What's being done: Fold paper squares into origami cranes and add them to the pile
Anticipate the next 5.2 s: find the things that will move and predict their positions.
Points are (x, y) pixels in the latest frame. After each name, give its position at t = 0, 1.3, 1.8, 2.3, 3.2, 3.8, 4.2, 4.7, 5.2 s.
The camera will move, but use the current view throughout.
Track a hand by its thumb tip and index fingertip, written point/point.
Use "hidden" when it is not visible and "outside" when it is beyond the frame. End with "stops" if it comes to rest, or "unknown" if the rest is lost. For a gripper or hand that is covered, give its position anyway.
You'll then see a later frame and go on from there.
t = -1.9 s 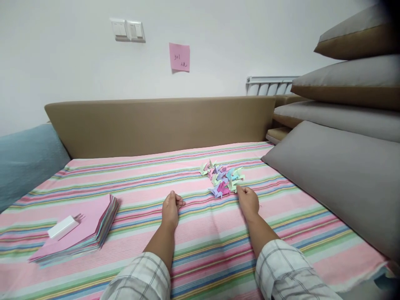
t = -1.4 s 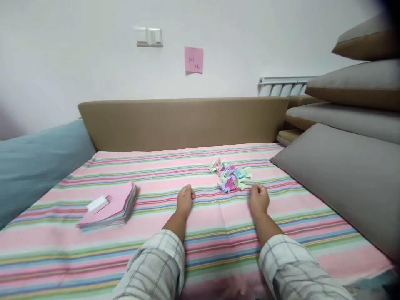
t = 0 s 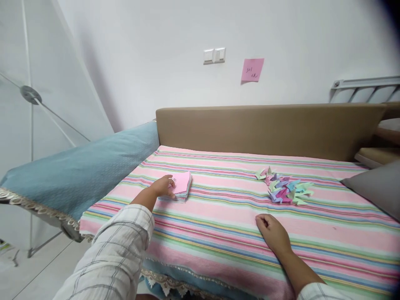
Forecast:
pink paper square: (180, 181) (180, 178) (180, 177) (183, 172) (229, 201) (247, 234) (246, 229) (248, 229) (246, 223)
left hand: (172, 198)/(174, 188) (171, 188)/(174, 185) (174, 186)/(172, 186) (179, 173)/(178, 177) (216, 210)/(224, 205) (234, 242)/(241, 239) (230, 236)/(233, 227) (228, 236)/(224, 230) (228, 223)/(223, 228)
right hand: (258, 218)/(256, 221) (258, 218)/(257, 221) (258, 218)/(257, 221) (258, 217)/(257, 221) (259, 222)/(257, 213) (269, 248)/(259, 236) (272, 238)/(263, 232) (274, 242)/(268, 237) (269, 229)/(275, 241)

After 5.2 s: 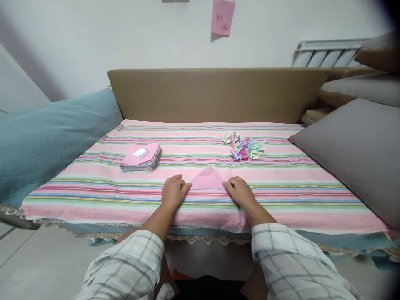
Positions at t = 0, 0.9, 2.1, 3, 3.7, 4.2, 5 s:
left hand: (190, 184)/(186, 189) (213, 202)/(211, 187) stops
right hand: (224, 182)/(228, 190) (224, 184)/(230, 189) (231, 177)/(232, 188) (227, 185)/(229, 183) (233, 180)/(231, 182) (229, 186)/(230, 182) (229, 187)/(226, 185)

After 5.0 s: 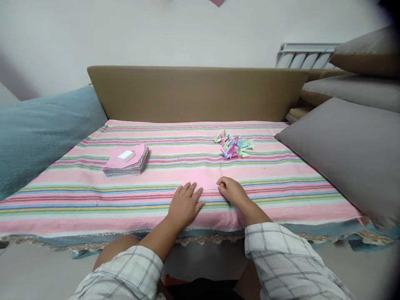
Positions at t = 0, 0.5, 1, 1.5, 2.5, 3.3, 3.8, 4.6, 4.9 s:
pink paper square: (204, 181) (205, 181) (204, 181) (204, 180) (203, 181) (197, 184) (194, 185) (198, 183) (199, 183)
right hand: (220, 187)/(217, 185) (219, 188)/(210, 189) (221, 189)/(214, 191) (230, 191)/(225, 193) (216, 192)/(208, 191) stops

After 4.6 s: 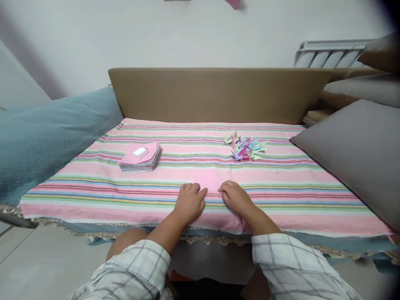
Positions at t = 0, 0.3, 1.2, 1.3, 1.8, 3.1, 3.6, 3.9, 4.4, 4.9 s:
pink paper square: (208, 182) (209, 182) (209, 181) (209, 181) (209, 192) (209, 187) (210, 192) (208, 189) (207, 184) (206, 183)
left hand: (202, 199)/(207, 191) (202, 200)/(208, 192) (189, 189)/(192, 185) (189, 189)/(191, 188) (186, 191)/(192, 192) (195, 196)/(201, 194) (192, 198)/(198, 197) (190, 196)/(191, 192) (190, 189)/(185, 192) (188, 186)/(186, 179)
right hand: (225, 193)/(218, 192) (225, 193)/(218, 192) (228, 190)/(225, 183) (230, 190)/(225, 184) (236, 193)/(224, 193) (223, 203)/(220, 187) (229, 197)/(220, 192) (229, 197)/(221, 192) (225, 190)/(225, 193) (225, 187)/(229, 193)

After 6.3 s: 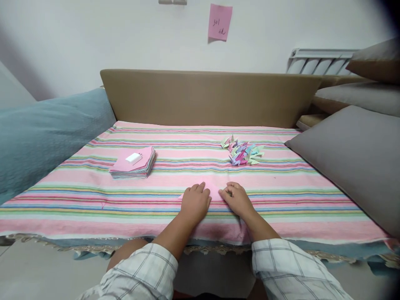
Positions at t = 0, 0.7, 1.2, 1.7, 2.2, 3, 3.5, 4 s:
left hand: (210, 197)/(209, 194) (209, 198)/(210, 186) (209, 197)/(210, 187) (208, 196)/(209, 188) (211, 198)/(210, 187) (214, 205)/(212, 190) unknown
right hand: (220, 191)/(223, 196) (215, 188)/(217, 193) (215, 189)/(217, 194) (221, 193)/(225, 199) (225, 194)/(223, 193) (224, 203)/(213, 195) (228, 200)/(218, 197) (228, 204)/(215, 199)

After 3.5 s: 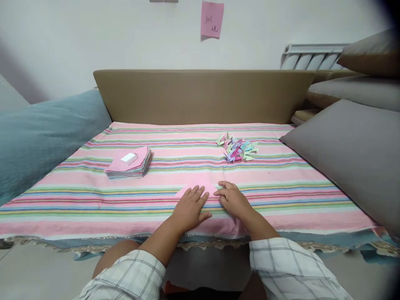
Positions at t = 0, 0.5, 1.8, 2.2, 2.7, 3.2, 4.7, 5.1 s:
right hand: (222, 197)/(213, 194) (222, 200)/(210, 196) (229, 199)/(220, 198) (237, 199)/(232, 204) (222, 200)/(210, 195) (223, 199)/(214, 199) (224, 200)/(215, 201) (218, 197)/(216, 189)

